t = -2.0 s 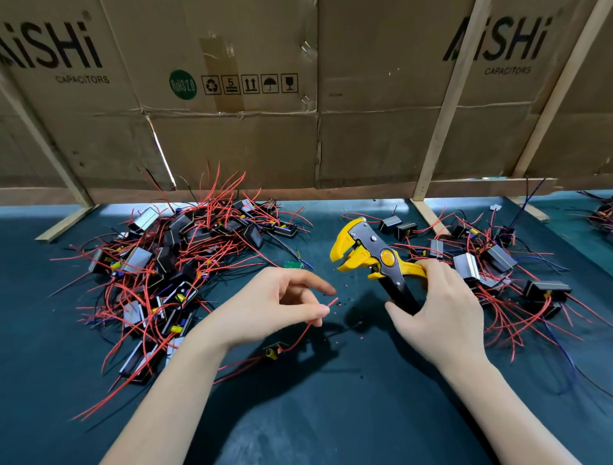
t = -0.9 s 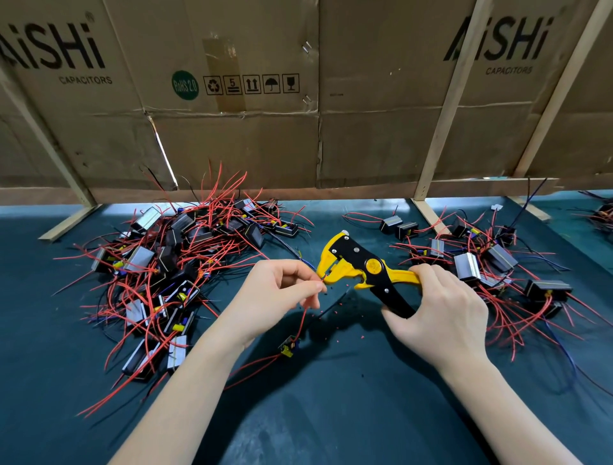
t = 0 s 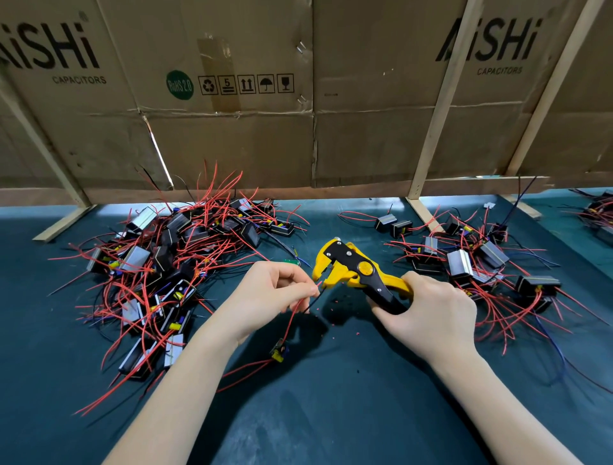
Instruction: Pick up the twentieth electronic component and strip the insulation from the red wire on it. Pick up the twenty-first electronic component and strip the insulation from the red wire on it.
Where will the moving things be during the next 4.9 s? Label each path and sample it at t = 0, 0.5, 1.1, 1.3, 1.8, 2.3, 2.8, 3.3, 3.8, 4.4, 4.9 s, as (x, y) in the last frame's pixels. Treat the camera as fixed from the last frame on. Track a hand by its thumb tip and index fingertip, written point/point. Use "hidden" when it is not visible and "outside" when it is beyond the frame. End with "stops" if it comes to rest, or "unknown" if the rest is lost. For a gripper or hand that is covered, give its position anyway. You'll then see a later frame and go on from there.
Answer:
yellow and black wire stripper: (360, 268) (360, 272) (363, 272) (362, 273) (399, 245) (421, 244) (433, 242) (432, 243) (428, 245) stops
small green circuit board with wires: (292, 262) (292, 262) (292, 262) (292, 262) (292, 262) (291, 265) (250, 276) hidden hidden (114, 260) (114, 260)
left hand: (313, 288)/(313, 300) (322, 312)/(309, 322) (310, 271)/(326, 261) (245, 249)/(254, 237) (210, 279)/(212, 264) (284, 273)/(287, 251) (244, 283)/(267, 287) (273, 298)/(253, 287) (126, 235)/(109, 236) (204, 261)/(202, 268) (247, 270)/(242, 276)
right hand: (374, 303)/(408, 297) (374, 298)/(405, 272) (369, 301)/(400, 276) (368, 302)/(398, 277) (380, 278)/(396, 279) (393, 266)/(398, 277) (403, 261)/(403, 271) (402, 262)/(403, 271) stops

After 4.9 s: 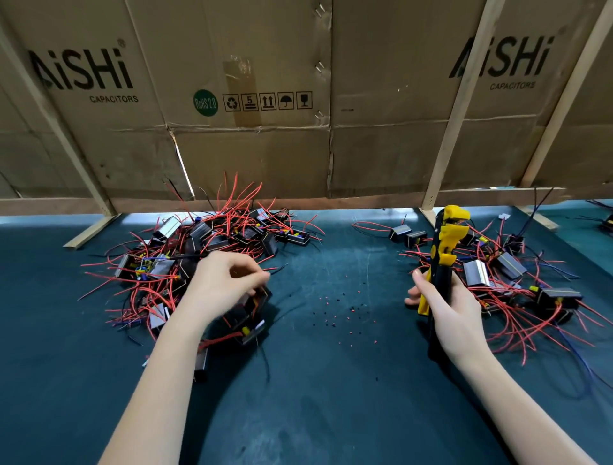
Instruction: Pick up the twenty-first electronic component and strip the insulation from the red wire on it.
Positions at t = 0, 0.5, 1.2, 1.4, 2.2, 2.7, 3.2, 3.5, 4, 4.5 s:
black and silver wired electronic component: (251, 303) (271, 308) (260, 284) (281, 314) (309, 327) (260, 238) (317, 289) (354, 339) (358, 336) (348, 327)
black and silver wired electronic component: (251, 333) (251, 333) (248, 320) (251, 324) (256, 324) (260, 324) hidden hidden hidden hidden
left hand: (268, 278)/(263, 284) (263, 314)/(274, 303) (269, 305)/(282, 282) (284, 304)/(282, 303) (314, 350)/(303, 309) (267, 246)/(272, 230) (314, 297)/(328, 294) (312, 316)/(334, 310) (320, 322)/(335, 303) (318, 287)/(326, 284)
right hand: (415, 273)/(417, 282) (414, 273)/(416, 283) (414, 272)/(417, 283) (414, 271)/(417, 282) (414, 272)/(416, 283) (413, 273)/(416, 283) (414, 273)/(417, 283) (413, 273)/(418, 283) (414, 273)/(416, 285) (401, 284)/(413, 290)

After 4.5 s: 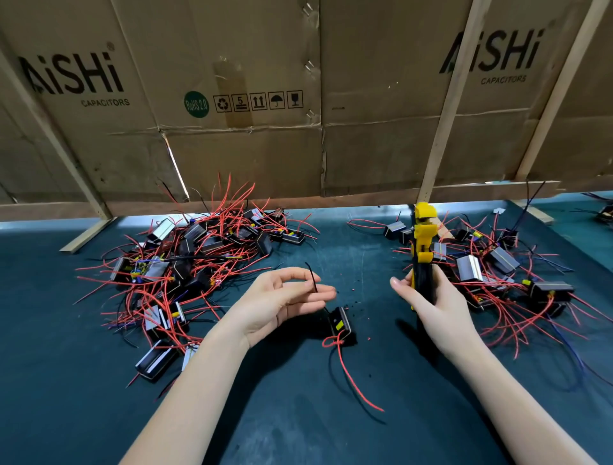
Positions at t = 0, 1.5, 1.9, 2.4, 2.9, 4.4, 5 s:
yellow and black wire stripper: (423, 253) (376, 275) (372, 275) (373, 275) (371, 278) (381, 278) (379, 278)
black and silver wired electronic component: (341, 325) (297, 346) (300, 347) (300, 350) (304, 356) (408, 313) (378, 343)
left hand: (311, 285)/(319, 283) (319, 296)/(326, 307) (324, 291)/(327, 305) (326, 287)/(331, 302) (325, 291)/(330, 305) (368, 322)/(357, 251) (385, 336)/(366, 357)
right hand: (393, 281)/(406, 286) (388, 308)/(413, 284) (384, 307)/(408, 285) (389, 307)/(412, 287) (386, 311)/(412, 299) (378, 310)/(405, 294) (382, 307)/(408, 290)

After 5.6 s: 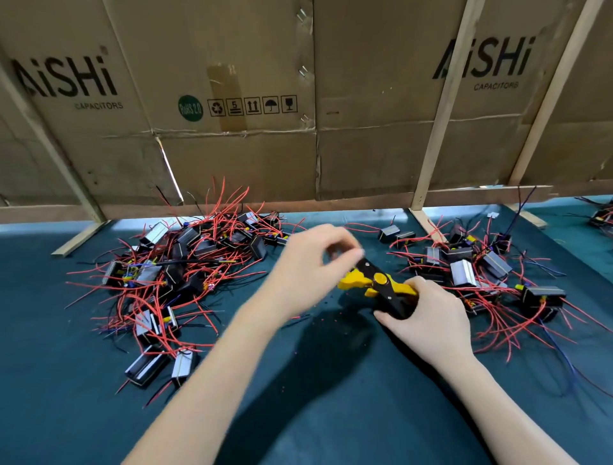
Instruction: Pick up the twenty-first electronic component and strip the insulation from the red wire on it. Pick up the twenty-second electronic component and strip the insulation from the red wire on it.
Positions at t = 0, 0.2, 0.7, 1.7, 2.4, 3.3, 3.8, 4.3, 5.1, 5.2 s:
yellow and black wire stripper: (375, 281) (386, 262) (426, 255) (382, 266) (379, 277) (371, 280) (368, 280) (366, 281) (364, 286) (365, 287)
black and silver wired electronic component: (244, 329) (244, 329) (252, 328) (268, 325) (275, 337) (280, 345) (280, 350) stops
left hand: (360, 254)/(358, 258) (292, 312)/(279, 304) (281, 318)/(280, 318) (291, 282)/(292, 284) (304, 293)/(307, 296) (315, 298)/(314, 302) (319, 300)/(320, 305) (321, 300)/(322, 304) (322, 306)/(321, 309) (322, 306)/(320, 309)
right hand: (374, 311)/(401, 296) (369, 294)/(393, 293) (397, 293)/(397, 273) (369, 308)/(379, 295) (384, 311)/(405, 294) (382, 318)/(409, 286) (373, 308)/(409, 287) (371, 300)/(408, 289) (367, 309)/(410, 316) (368, 307)/(411, 317)

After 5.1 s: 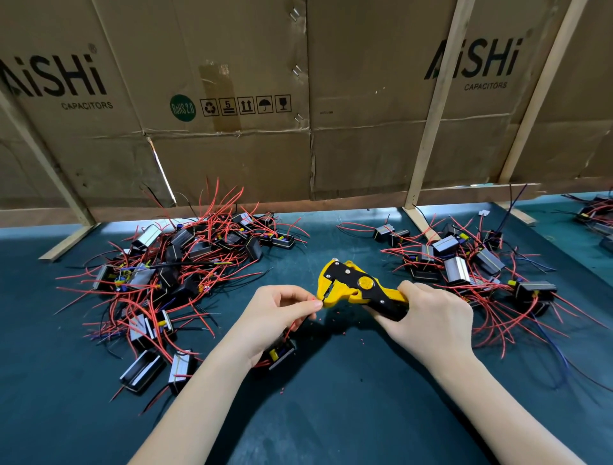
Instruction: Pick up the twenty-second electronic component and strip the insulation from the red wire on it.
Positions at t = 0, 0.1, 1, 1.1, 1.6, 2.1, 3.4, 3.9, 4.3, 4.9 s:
yellow and black wire stripper: (361, 285) (363, 285) (360, 284) (360, 284) (357, 287) (357, 291) (374, 279) (361, 289) (358, 293) (365, 284)
black and silver wired electronic component: (280, 353) (281, 353) (297, 356) (296, 357) (295, 362) (292, 366) (272, 359) (274, 378) (320, 325) hidden
left hand: (320, 305)/(320, 309) (320, 305)/(319, 308) (317, 311)/(314, 310) (317, 311)/(314, 311) (316, 318)/(314, 317) (315, 320)/(313, 319) (315, 290)/(312, 304) (311, 322)/(297, 322) (324, 286)/(314, 287) (240, 255)/(248, 242)
right hand: (365, 307)/(407, 313) (366, 305)/(409, 314) (367, 304)/(402, 286) (366, 305)/(401, 288) (369, 305)/(401, 299) (368, 321)/(405, 322) (372, 303)/(408, 297) (363, 314)/(396, 300) (361, 316)/(393, 304) (364, 309)/(396, 305)

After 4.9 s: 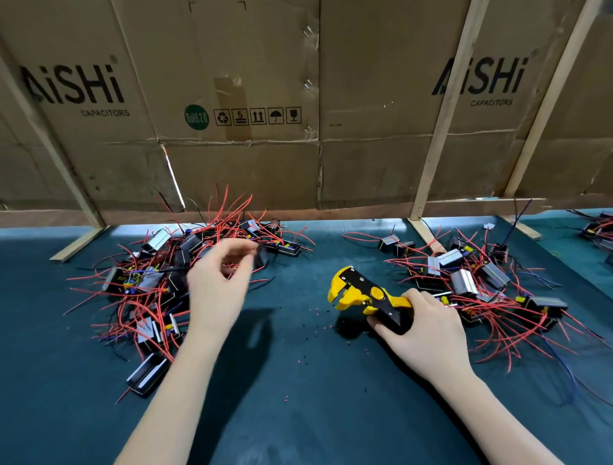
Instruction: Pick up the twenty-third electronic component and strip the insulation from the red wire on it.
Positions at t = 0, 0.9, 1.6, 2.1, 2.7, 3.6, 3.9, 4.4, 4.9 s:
yellow and black wire stripper: (371, 294) (390, 275) (388, 277) (395, 274) (381, 284) (366, 293) (366, 294) (363, 297) (362, 298)
electronic component with red and blue wires: hidden (205, 267) (286, 292) (305, 352) (293, 367) (291, 369) stops
left hand: (249, 261)/(257, 249) (211, 264)/(204, 256) (288, 276)/(299, 277) (316, 317)/(321, 318) (333, 307)/(335, 320) (326, 312)/(330, 327) (326, 313)/(331, 330) (320, 319)/(327, 334) (320, 322)/(325, 336)
right hand: (369, 319)/(401, 316) (382, 301)/(404, 297) (381, 300)/(403, 299) (383, 297)/(408, 295) (378, 307)/(410, 298) (376, 313)/(408, 303) (378, 314)/(408, 308) (377, 315)/(407, 308) (374, 319)/(405, 313)

